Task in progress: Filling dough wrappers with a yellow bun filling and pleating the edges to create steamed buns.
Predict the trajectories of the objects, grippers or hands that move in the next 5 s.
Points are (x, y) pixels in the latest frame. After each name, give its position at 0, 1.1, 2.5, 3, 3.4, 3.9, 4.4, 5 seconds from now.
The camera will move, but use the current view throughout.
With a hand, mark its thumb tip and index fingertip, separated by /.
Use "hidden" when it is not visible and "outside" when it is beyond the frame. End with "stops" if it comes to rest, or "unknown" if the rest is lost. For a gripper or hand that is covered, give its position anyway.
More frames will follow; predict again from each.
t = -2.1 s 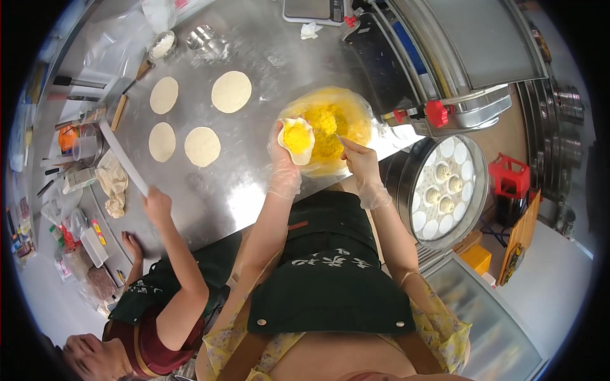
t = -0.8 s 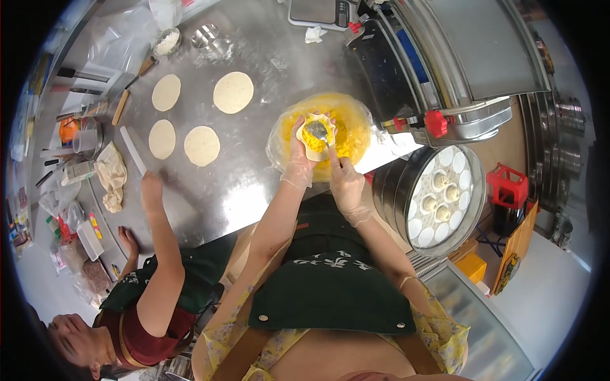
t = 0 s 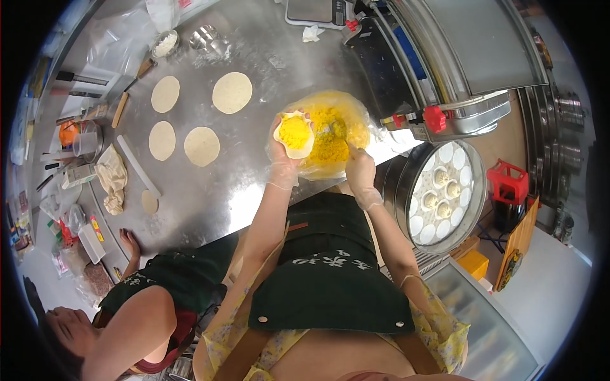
dough bun with yellow filling: (295, 134) (277, 142) (296, 135) (294, 136) (298, 140) (305, 142) (307, 145) (315, 146)
metal spoon: (345, 138) (330, 140) (331, 139) (331, 139) hidden hidden hidden hidden
left hand: (278, 116)/(292, 112) (261, 123)/(273, 121) (275, 113)/(289, 110) (271, 112)/(288, 109) (273, 115)/(293, 111) (282, 116)/(302, 115) (287, 117)/(315, 112) (306, 127)/(324, 122)
right hand: (350, 154)/(348, 142) (334, 154)/(330, 146) (325, 153)/(323, 144) (324, 149)/(326, 143) (330, 149)/(326, 135) (336, 150)/(335, 137) (336, 155)/(331, 140) (340, 150)/(342, 140)

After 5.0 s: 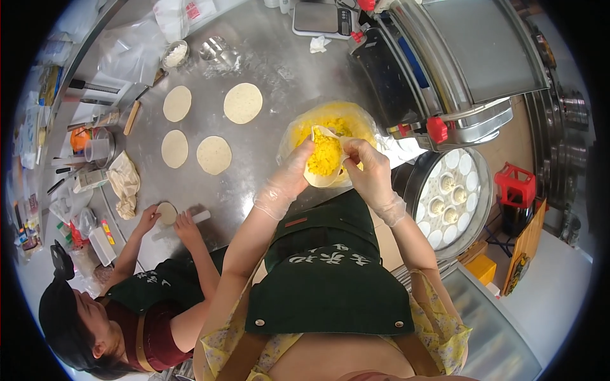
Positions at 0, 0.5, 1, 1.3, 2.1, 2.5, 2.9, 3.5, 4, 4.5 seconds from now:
dough bun with yellow filling: (324, 156) (325, 154) (325, 154) (324, 154) (324, 138) (323, 140) (325, 140) (326, 143) (328, 143) (321, 141)
left hand: (315, 138)/(332, 132) (332, 147)/(331, 135) (334, 140)/(334, 134) (336, 140)/(336, 135) (322, 144)/(326, 128) (332, 146)/(325, 124) (337, 145)/(330, 125) (333, 139)/(334, 125) (332, 140)/(336, 125) (322, 141)/(322, 124)
right hand: (347, 159)/(349, 150) (347, 160)/(346, 150) (344, 158)/(343, 145) (342, 157)/(339, 143) (346, 152)/(346, 143) (342, 155)/(344, 148) (342, 157)/(345, 150) (343, 158)/(343, 145) (344, 155)/(344, 142) (339, 159)/(341, 150)

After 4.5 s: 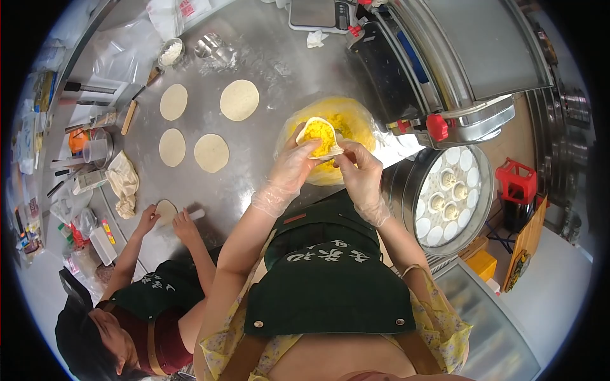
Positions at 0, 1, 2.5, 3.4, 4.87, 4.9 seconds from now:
left hand: (319, 139)/(319, 121) (327, 141)/(328, 125) (327, 147)/(326, 122) (329, 147)/(333, 129) (323, 144)/(324, 121) (323, 145)/(324, 121)

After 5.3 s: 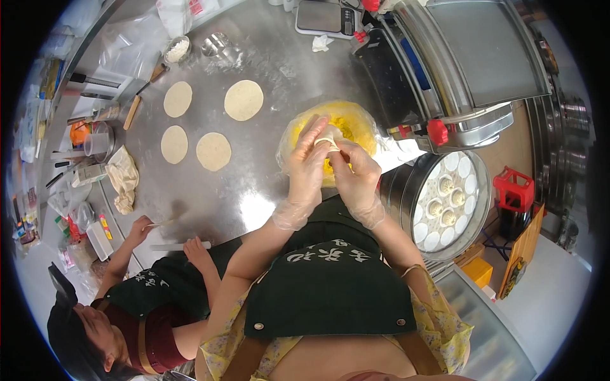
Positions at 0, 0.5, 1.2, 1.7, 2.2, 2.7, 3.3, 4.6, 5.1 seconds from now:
dough bun with yellow filling: (326, 146) (330, 147) (327, 149) (346, 167) (369, 184) (368, 179) (326, 214) (275, 199) (276, 200)
left hand: (326, 144)/(327, 120) (329, 147)/(336, 122) (304, 131)/(330, 125) (346, 132)/(362, 152) (353, 139)/(390, 160) (332, 166)/(367, 148) (297, 214)/(331, 188) (262, 218)/(263, 187) (264, 219)/(266, 190)
right hand: (335, 154)/(339, 140) (339, 153)/(339, 146) (343, 161)/(347, 154) (361, 184)/(362, 176) (382, 190)/(382, 179) (374, 188)/(381, 171) (335, 217)/(340, 213) (290, 204)/(287, 175) (293, 207)/(289, 177)

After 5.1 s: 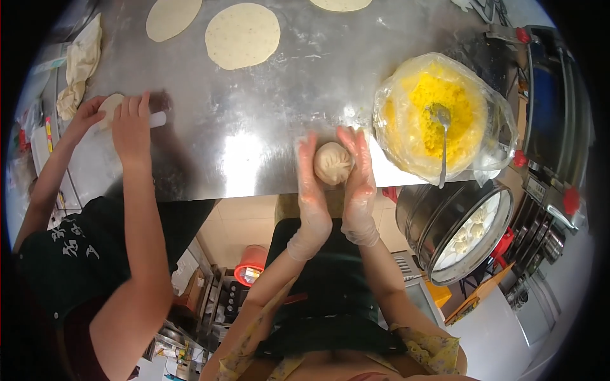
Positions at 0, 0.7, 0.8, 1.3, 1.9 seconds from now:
left hand: (309, 196)/(305, 136) (324, 197)/(318, 136) unknown
right hand: (372, 193)/(356, 131) (376, 196)/(356, 137) (377, 195)/(354, 134) (374, 190)/(352, 132) (390, 195)/(364, 129)

